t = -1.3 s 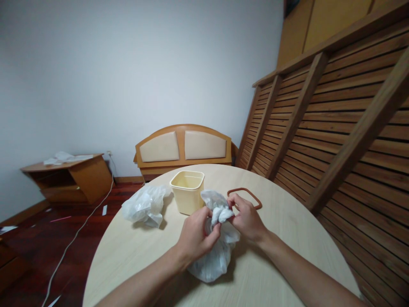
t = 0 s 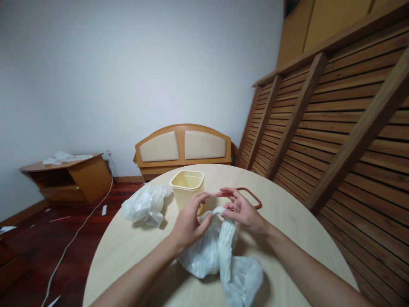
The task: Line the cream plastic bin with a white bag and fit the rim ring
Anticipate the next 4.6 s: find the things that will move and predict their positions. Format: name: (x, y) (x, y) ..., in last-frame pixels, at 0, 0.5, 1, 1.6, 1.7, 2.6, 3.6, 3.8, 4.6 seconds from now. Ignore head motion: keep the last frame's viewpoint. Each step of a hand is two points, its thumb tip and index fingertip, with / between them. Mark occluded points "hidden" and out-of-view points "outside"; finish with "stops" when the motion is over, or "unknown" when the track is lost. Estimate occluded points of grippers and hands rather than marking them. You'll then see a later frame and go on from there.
white plastic bag: (216, 249) (216, 232) (214, 237) (217, 211) (215, 208) (219, 208) (235, 202) (233, 163) (193, 164)
cream plastic bin: (187, 189) (187, 189) (187, 189) (187, 189) (187, 189) hidden (190, 192) (189, 195) (197, 207)
left hand: (210, 217)/(213, 199) (205, 200)/(202, 206) (212, 205)/(206, 193) (187, 194)/(186, 180) (182, 193)/(181, 179) (187, 192)/(177, 172) (189, 193)/(188, 187) (188, 195)/(187, 192) (187, 187)/(164, 173)
right hand: (223, 212)/(220, 191) (243, 190)/(245, 187) (224, 202)/(223, 194) (250, 183)/(250, 183) (255, 182)/(256, 177) (264, 179)/(273, 171) (228, 168)/(226, 162) (219, 127)/(221, 121) (186, 139)/(187, 127)

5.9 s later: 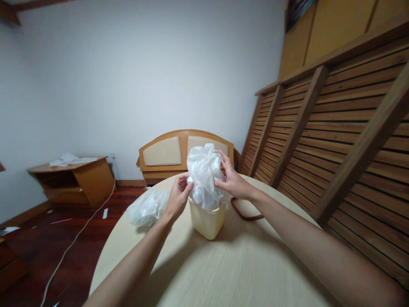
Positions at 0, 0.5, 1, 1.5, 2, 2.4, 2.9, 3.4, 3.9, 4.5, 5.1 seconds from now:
white plastic bag: (206, 177) (203, 186) (206, 185) (208, 187) (207, 187) (208, 188) (210, 191) (215, 192) (216, 199) (213, 199) (213, 192)
left hand: (193, 182)/(191, 178) (196, 193)/(196, 185) (201, 195)/(198, 193) (194, 192)/(193, 195) (196, 189)/(196, 192) (195, 193)/(193, 192) (203, 193)/(200, 194) (201, 190)/(193, 171) (189, 195)/(183, 178) (205, 191)/(203, 176) (190, 177)/(185, 168)
right hand: (211, 184)/(217, 151) (209, 194)/(204, 168) (213, 192)/(211, 168) (218, 185)/(218, 165) (213, 199)/(214, 168) (215, 198)/(221, 168) (219, 197)/(221, 170) (233, 188)/(238, 158) (240, 197)/(239, 175) (226, 202)/(215, 198) (227, 187)/(219, 184)

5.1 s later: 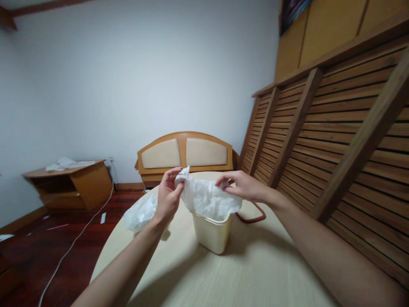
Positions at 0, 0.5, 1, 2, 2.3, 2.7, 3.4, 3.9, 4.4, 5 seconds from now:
white plastic bag: (210, 197) (217, 207) (222, 220) (232, 254) (219, 251) (218, 213) (207, 212) (218, 229) (220, 232) (220, 235)
left hand: (187, 182)/(182, 172) (179, 200)/(182, 187) (206, 245)/(218, 245) (215, 245)/(209, 218) (207, 215)/(208, 214) (195, 179)/(192, 178) (200, 190)/(202, 188) (199, 216)/(204, 222) (201, 192)/(203, 198) (188, 199)/(185, 207)
right hand: (224, 191)/(216, 188) (261, 198)/(255, 192) (231, 230)/(210, 200) (246, 256)/(253, 237) (239, 233)/(231, 208) (244, 176)/(237, 167) (220, 195)/(220, 198) (241, 230)/(242, 231) (239, 202)/(238, 202) (244, 205)/(239, 202)

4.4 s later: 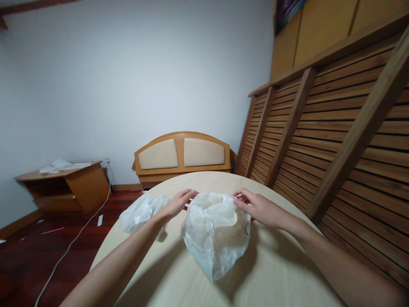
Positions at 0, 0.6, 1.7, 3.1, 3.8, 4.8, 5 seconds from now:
white plastic bag: (215, 232) (214, 235) (212, 244) (217, 234) (210, 239) (214, 242) (215, 244)
cream plastic bin: (215, 226) (215, 226) (215, 226) (214, 234) stops
left hand: (196, 192)/(198, 198) (183, 199)/(180, 207) (199, 201)/(193, 209) (205, 236)/(210, 224) (201, 200)/(198, 192) (196, 202)/(198, 192) (198, 202)/(202, 198)
right hand: (234, 201)/(233, 202) (238, 204)/(234, 201) (241, 218)/(237, 220) (230, 278)/(235, 282) (219, 195)/(221, 199) (231, 198)/(232, 202) (226, 192)/(226, 194)

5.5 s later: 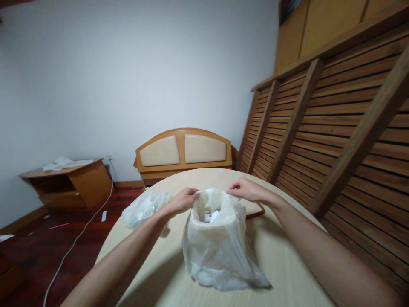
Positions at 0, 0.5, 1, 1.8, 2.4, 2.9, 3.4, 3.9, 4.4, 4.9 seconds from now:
white plastic bag: (218, 239) (222, 242) (221, 245) (215, 242) (215, 236) (216, 240) (214, 238) (222, 242) (226, 244) (220, 238)
cream plastic bin: (215, 230) (219, 235) (218, 237) (215, 234) (213, 233) (215, 235) (213, 234) (220, 240) (223, 243) (217, 235)
left hand: (202, 197)/(203, 203) (203, 200)/(210, 201) (199, 206)/(207, 204) (204, 213)/(207, 199) (195, 207)/(201, 200) (201, 208)/(209, 198) (195, 210)/(204, 199) (207, 231)/(220, 214) (210, 245)/(224, 221) (199, 220)/(209, 207)
right hand: (227, 195)/(230, 200) (224, 191)/(218, 193) (233, 200)/(238, 208) (213, 224)/(214, 229) (221, 202)/(221, 187) (215, 211)/(206, 189) (219, 210)/(231, 228) (218, 194)/(215, 198) (218, 192)/(220, 198) (229, 178)/(227, 183)

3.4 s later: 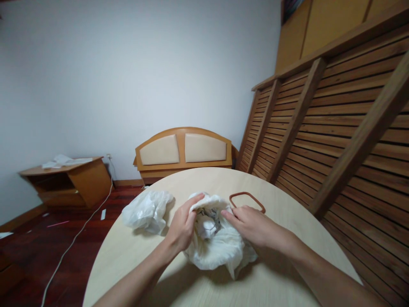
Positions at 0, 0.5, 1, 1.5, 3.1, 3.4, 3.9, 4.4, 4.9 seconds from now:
white plastic bag: (215, 237) (224, 241) (228, 243) (222, 237) (207, 214) (208, 211) (207, 207) (209, 217) (213, 224)
cream plastic bin: (214, 233) (222, 238) (225, 242) (219, 234) (203, 205) stops
left hand: (197, 208)/(206, 198) (210, 229)/(222, 212) (212, 243)/(226, 219) (200, 218)/(211, 205) (188, 197)/(183, 185) (197, 226)/(181, 190) (186, 230)/(187, 219) (186, 232)/(184, 231) (203, 223)/(181, 184)
right hand: (221, 208)/(232, 226) (219, 193)/(216, 197) (219, 191)/(221, 197) (230, 177)/(229, 182) (216, 214)/(214, 192) (232, 211)/(224, 195) (202, 248)/(198, 231) (214, 275)/(219, 273) (240, 210)/(238, 207)

